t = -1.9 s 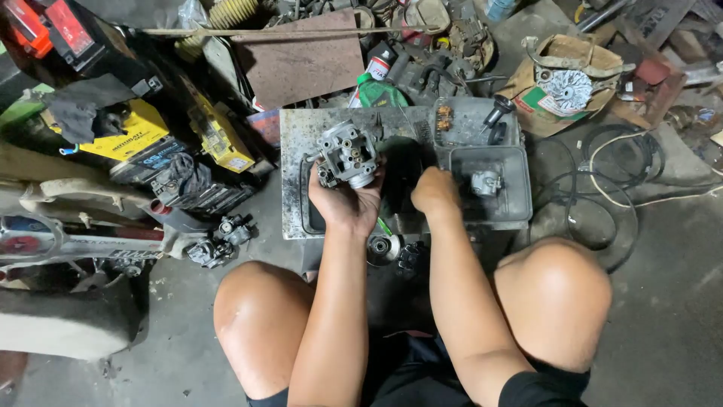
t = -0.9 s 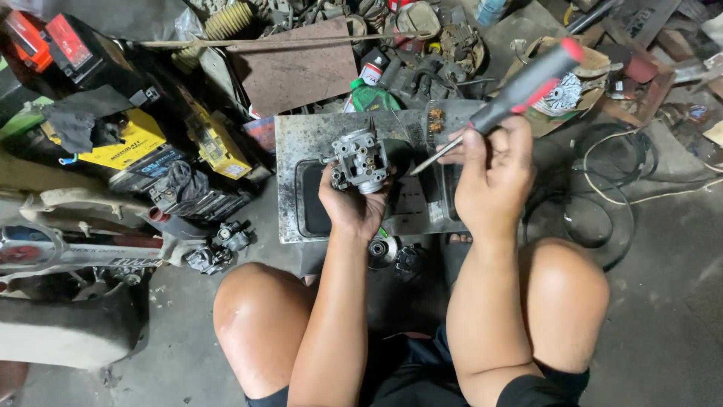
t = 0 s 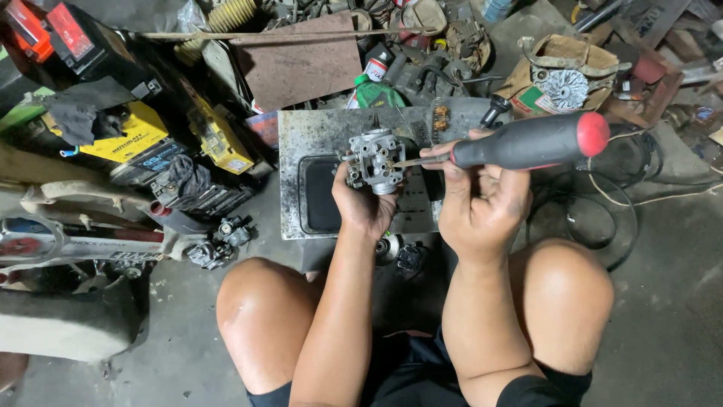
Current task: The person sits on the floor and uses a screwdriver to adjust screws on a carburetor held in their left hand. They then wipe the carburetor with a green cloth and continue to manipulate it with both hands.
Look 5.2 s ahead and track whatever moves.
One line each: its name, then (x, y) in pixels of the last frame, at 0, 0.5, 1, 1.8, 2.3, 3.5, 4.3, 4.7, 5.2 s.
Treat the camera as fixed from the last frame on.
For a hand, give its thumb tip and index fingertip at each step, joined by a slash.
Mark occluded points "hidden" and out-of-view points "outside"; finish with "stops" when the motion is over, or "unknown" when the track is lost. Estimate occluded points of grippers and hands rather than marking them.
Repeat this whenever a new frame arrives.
silver metal carburetor: (375, 162) (398, 166) (418, 174) (414, 178) (411, 178) (408, 177) stops
black and red screwdriver: (506, 149) (485, 182) (524, 172) (487, 180) (490, 183) (505, 188) (501, 189) (492, 184) (503, 197)
left hand: (356, 153)/(378, 146) (381, 155)/(401, 155) (399, 168)/(426, 160) (397, 172)/(424, 164) (394, 173)/(420, 165) (392, 173)/(416, 162) (386, 170)/(413, 159) (384, 171)/(410, 161) (387, 175)/(414, 166)
right hand: (455, 162)/(474, 136) (421, 172)/(445, 163) (478, 173)/(473, 168) (457, 191)/(589, 155) (470, 193)/(541, 176) (507, 210)/(555, 191) (508, 217)/(521, 164) (496, 211)/(513, 158) (478, 214)/(525, 187)

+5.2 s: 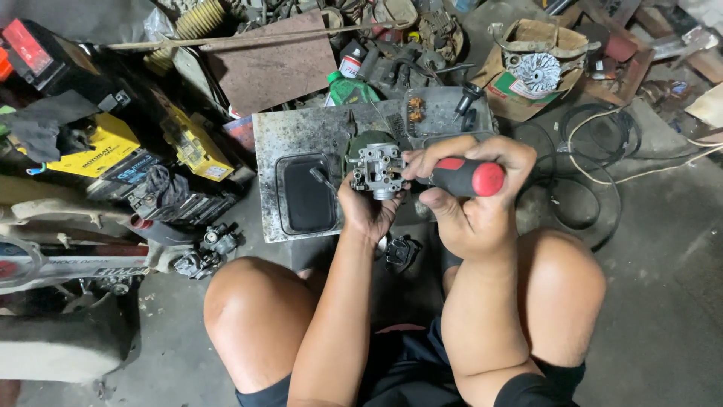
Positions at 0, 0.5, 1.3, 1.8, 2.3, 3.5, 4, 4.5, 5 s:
black and red screwdriver: (454, 176) (437, 188) (448, 188) (450, 191) (452, 192) (437, 179) (435, 177) (440, 180) (439, 174)
right hand: (430, 195)/(475, 164) (437, 218)/(467, 175) (485, 223)/(469, 165) (470, 240)/(469, 176) (439, 215)/(471, 182) (468, 189)/(445, 172) (473, 188)/(442, 168) (477, 190)/(447, 168) (474, 192)/(446, 156)

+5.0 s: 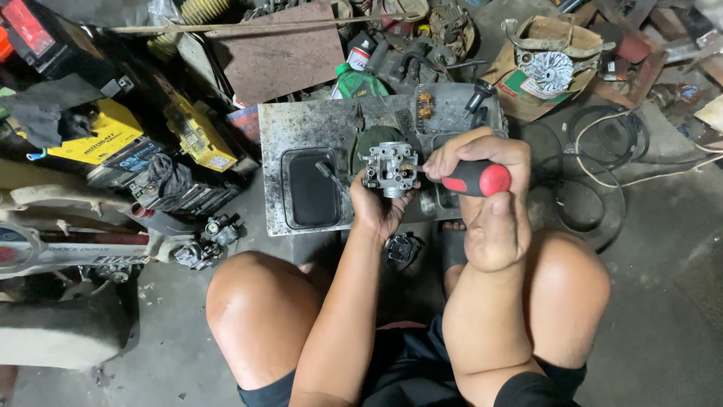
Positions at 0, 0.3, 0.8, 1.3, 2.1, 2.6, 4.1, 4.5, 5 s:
right hand: (499, 197)/(469, 158) (451, 211)/(475, 174) (455, 207)/(489, 173) (453, 201)/(493, 174) (496, 189)/(466, 171) (497, 191)/(464, 173) (486, 194)/(460, 163) (501, 198)/(462, 165) (515, 213)/(483, 141)

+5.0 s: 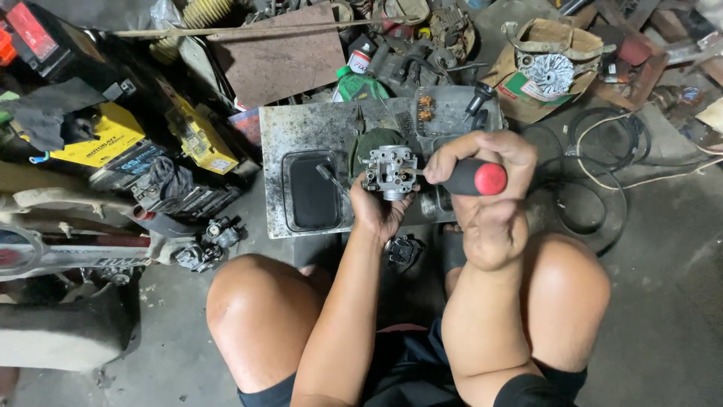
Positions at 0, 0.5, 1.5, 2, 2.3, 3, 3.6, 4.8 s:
silver metal carburetor: (391, 172) (391, 172) (394, 174) (397, 176) (393, 174) (393, 175) (393, 176) (371, 163)
black and red screwdriver: (459, 176) (460, 177) (459, 176) (459, 169) (454, 159) (461, 159) (458, 162) (468, 146)
left hand: (373, 166)/(394, 164) (374, 164)/(395, 162) (374, 164)/(395, 164) (381, 164)/(399, 166) (378, 163)/(397, 166) (378, 165)/(401, 163) (376, 166)/(401, 165) (359, 164)/(366, 154)
right hand: (514, 216)/(482, 144) (504, 206)/(473, 157) (481, 198)/(459, 160) (476, 198)/(453, 152) (476, 187)/(453, 139) (480, 183)/(463, 137) (471, 187)/(453, 141) (483, 154)/(488, 120)

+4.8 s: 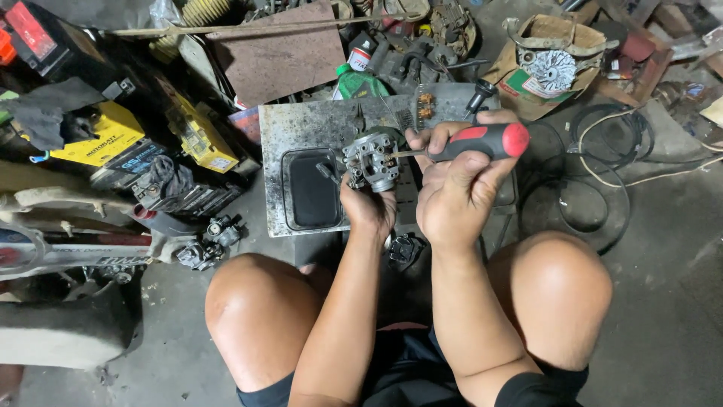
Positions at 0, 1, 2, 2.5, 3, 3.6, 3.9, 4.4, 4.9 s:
silver metal carburetor: (371, 162) (355, 161) (368, 163) (368, 161) (361, 160) (374, 158) stops
black and red screwdriver: (465, 145) (422, 129) (397, 150) stops
left hand: (359, 162)/(365, 152) (338, 159)/(353, 147) (350, 159)/(371, 145) (354, 160)/(371, 146) (345, 156)/(359, 147) (352, 155)/(365, 152) stops
right hand: (482, 152)/(487, 118) (417, 148)/(430, 140) (394, 180)/(409, 156) (400, 172)/(408, 153) (436, 128)/(435, 126) (444, 117)/(449, 114) (444, 118)/(445, 119) stops

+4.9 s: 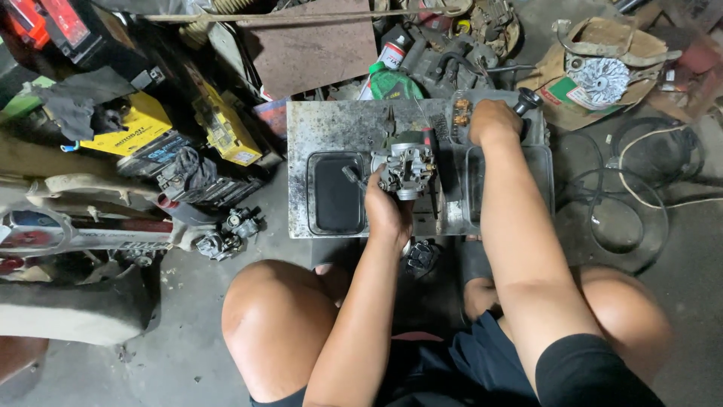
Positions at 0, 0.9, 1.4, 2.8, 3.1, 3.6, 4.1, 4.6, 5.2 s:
silver metal carburetor: (407, 170) (396, 163) (392, 168) (384, 170) (380, 173) (374, 175) (386, 174) stops
black and red screwdriver: (432, 162) (432, 162) (432, 162) (432, 162) (432, 162) (432, 157) (466, 159) (436, 172) (427, 194)
left hand: (384, 161)/(397, 161) (378, 165)/(386, 173) (375, 175)/(380, 186) (366, 178)/(367, 188) (363, 179)/(360, 190) (363, 178)/(353, 190) (372, 177)/(366, 187) (379, 178)/(372, 189) (383, 178)/(369, 186)
right hand: (487, 125)/(484, 129) (428, 170)/(420, 161) (408, 182)/(402, 178) (448, 171)/(453, 163) (434, 184)/(441, 170) (442, 182)/(441, 174) (443, 165)/(463, 144) (419, 176)/(443, 157) (403, 190)/(427, 163)

